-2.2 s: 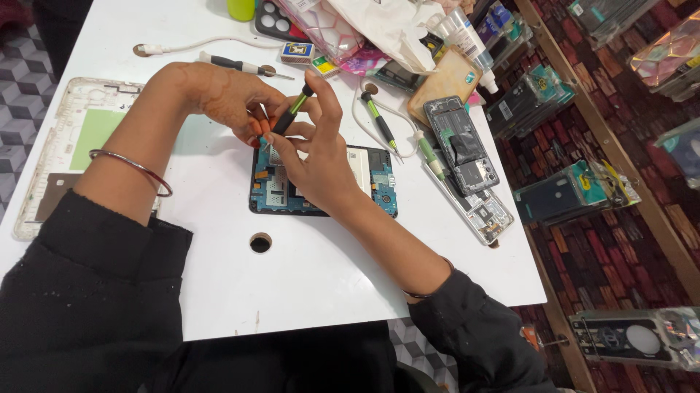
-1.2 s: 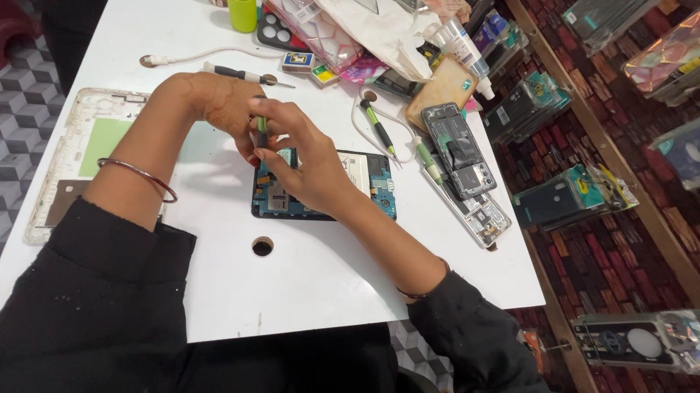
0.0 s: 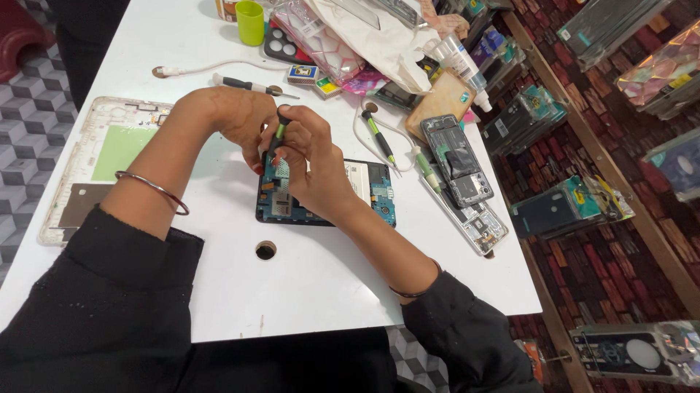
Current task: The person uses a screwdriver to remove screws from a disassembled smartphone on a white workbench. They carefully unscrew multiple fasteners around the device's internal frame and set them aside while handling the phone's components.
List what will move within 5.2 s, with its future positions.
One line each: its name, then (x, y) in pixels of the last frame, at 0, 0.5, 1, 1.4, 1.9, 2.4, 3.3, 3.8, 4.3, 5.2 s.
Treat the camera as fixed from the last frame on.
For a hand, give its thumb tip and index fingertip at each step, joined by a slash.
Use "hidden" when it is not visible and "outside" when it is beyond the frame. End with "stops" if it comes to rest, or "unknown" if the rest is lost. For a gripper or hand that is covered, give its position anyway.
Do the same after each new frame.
green and black screwdriver: (277, 139) (281, 135) (281, 135) (283, 134) (283, 132) (293, 125) (309, 135) (306, 123) (290, 131) (282, 138)
left hand: (253, 174)/(258, 153) (255, 174)/(259, 152) (253, 174)/(260, 154) (255, 176)/(258, 152) (260, 177)/(262, 162) (239, 148)/(245, 142) (244, 131)/(249, 119) (252, 169)/(256, 156) (251, 173)/(258, 167) (243, 189)/(252, 169)
right hand: (281, 145)/(289, 109) (282, 143)/(293, 105) (280, 145)/(294, 105) (286, 144)/(296, 103) (281, 142)/(295, 102) (294, 137)/(309, 94) (290, 156)/(329, 104) (285, 151)/(330, 89) (270, 163)/(312, 89) (266, 171)/(299, 98)

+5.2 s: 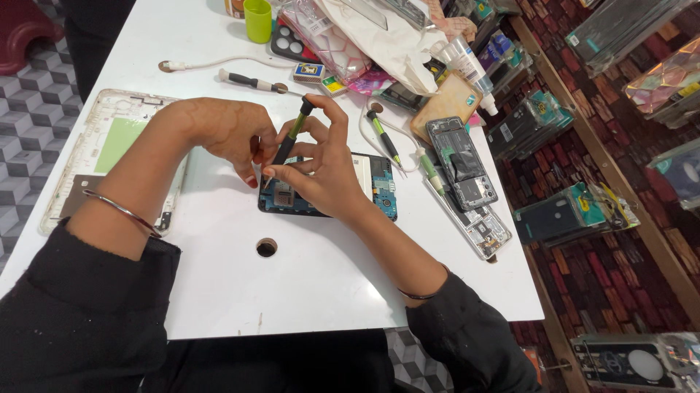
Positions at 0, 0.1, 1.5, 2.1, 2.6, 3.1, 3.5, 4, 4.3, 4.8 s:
green and black screwdriver: (290, 138) (292, 137) (269, 159) (271, 160) (269, 161) (269, 162) (272, 161) (293, 145) stops
left hand: (248, 188)/(258, 168) (249, 188)/(263, 169) (254, 197)/(262, 182) (247, 200)/(253, 178) (246, 196)/(256, 181) (244, 197)/(252, 183) (248, 196)/(252, 188) (256, 193)/(265, 192) (260, 188)/(266, 187) (261, 198)/(244, 180)
right hand: (272, 170)/(308, 98) (273, 169)/(312, 97) (264, 178)/(274, 132) (269, 178)/(277, 134) (275, 168)/(271, 134) (275, 169)/(272, 122) (279, 164)/(278, 126) (296, 154)/(314, 113) (297, 152)/(313, 107) (298, 152)/(315, 104)

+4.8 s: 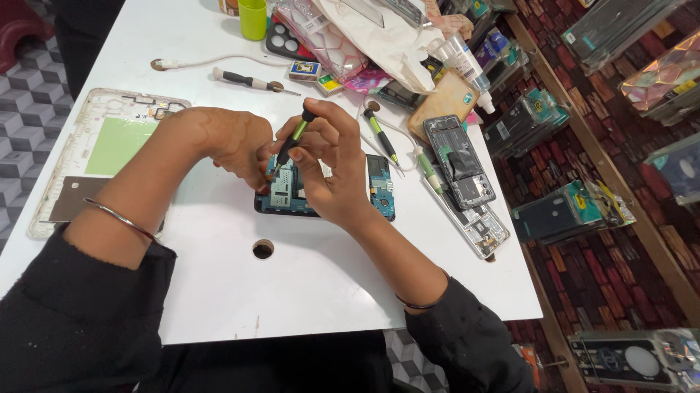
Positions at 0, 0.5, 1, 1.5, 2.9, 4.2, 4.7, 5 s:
green and black screwdriver: (291, 141) (291, 140) (325, 123) (361, 103) (353, 105) (345, 109) stops
left hand: (257, 197)/(239, 180) (256, 188)/(243, 177) (259, 202)/(258, 178) (258, 199)/(265, 177) (260, 192)/(257, 166) (222, 192)/(199, 150) (225, 169)/(202, 129) (224, 193)/(194, 142)
right hand: (294, 150)/(310, 101) (292, 150)/(311, 101) (318, 133)/(356, 89) (355, 112)/(404, 77) (349, 114)/(392, 76) (342, 116)/(379, 78) stops

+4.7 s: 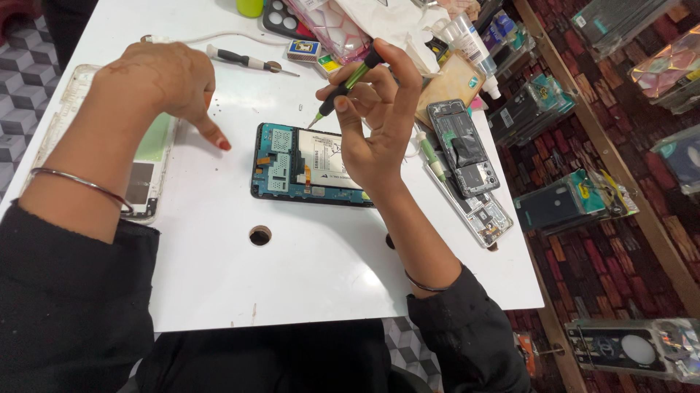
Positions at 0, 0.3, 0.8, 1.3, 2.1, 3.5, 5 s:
green and black screwdriver: (343, 88) (342, 88) (340, 88) (339, 89) (330, 93) (306, 103) (305, 104)
left hand: (218, 153)/(193, 110) (217, 178)/(185, 124) (224, 137)/(181, 91) (207, 162)/(174, 114) (219, 108)/(203, 90) (172, 96)/(173, 86) (174, 97)/(171, 85)
right hand: (340, 95)/(377, 55) (336, 96)/(375, 56) (335, 97)/(372, 54) (333, 98)/(370, 57) (326, 102)/(359, 56) (294, 119)/(328, 50) (294, 120)/(327, 51)

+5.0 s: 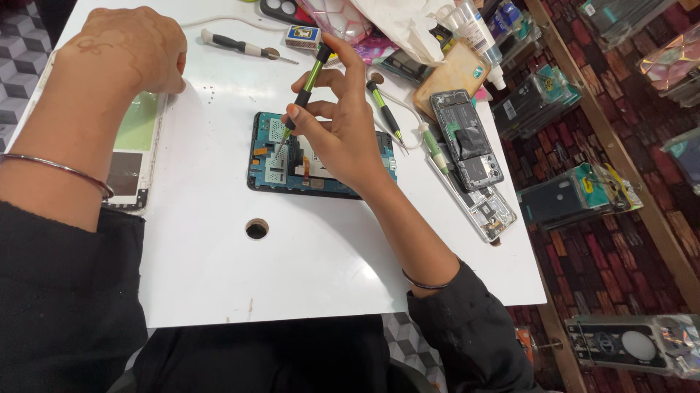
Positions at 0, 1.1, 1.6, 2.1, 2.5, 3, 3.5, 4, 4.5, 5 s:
green and black screwdriver: (305, 92) (305, 93) (304, 93) (304, 94) (304, 93) (303, 93) (304, 93) (279, 120) (276, 122) (280, 118)
left hand: (170, 83)/(167, 70) (180, 97)/(179, 73) (183, 101)/(180, 72) (192, 101)/(179, 75) (175, 93)/(180, 72) (191, 97)/(180, 72) (174, 96)/(184, 73) (178, 93)/(190, 69) (190, 82)/(196, 67) (243, 168)/(251, 156)
right hand: (293, 108)/(329, 36) (293, 110)/(327, 36) (292, 110)/(327, 38) (291, 111)/(325, 37) (290, 111)/(325, 36) (292, 111)/(325, 36) (293, 110)/(326, 36) (269, 138)/(297, 69) (265, 142)/(293, 73) (271, 137)/(301, 68)

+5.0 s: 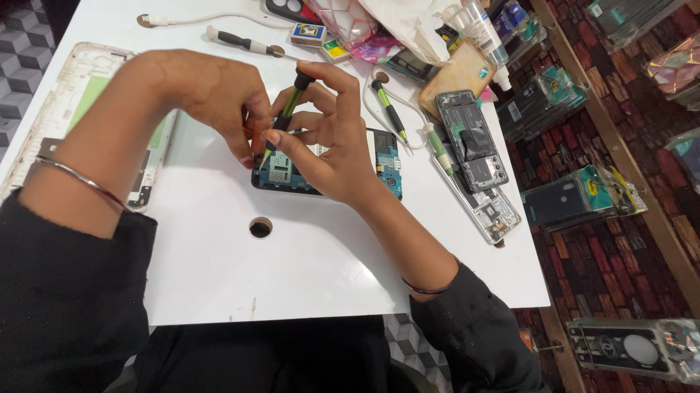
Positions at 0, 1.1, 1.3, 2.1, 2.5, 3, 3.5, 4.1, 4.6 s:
green and black screwdriver: (284, 116) (264, 127) (266, 125) (315, 88) (310, 96) (310, 95) (308, 96) (358, 66) (306, 96)
left hand: (247, 166)/(255, 154) (242, 177)/(257, 164) (242, 180)/(256, 161) (246, 178)/(255, 171) (246, 171)/(253, 168) (246, 158)/(254, 158) (245, 170)/(251, 153) (264, 172)/(270, 162) (281, 171)/(285, 170)
right hand: (275, 135)/(307, 66) (268, 144)/(274, 84) (272, 144)/(278, 78) (307, 105)/(351, 46) (302, 115)/(341, 52) (302, 114)/(341, 52) (300, 115)/(335, 53) (343, 80)/(399, 35) (301, 120)/(311, 53)

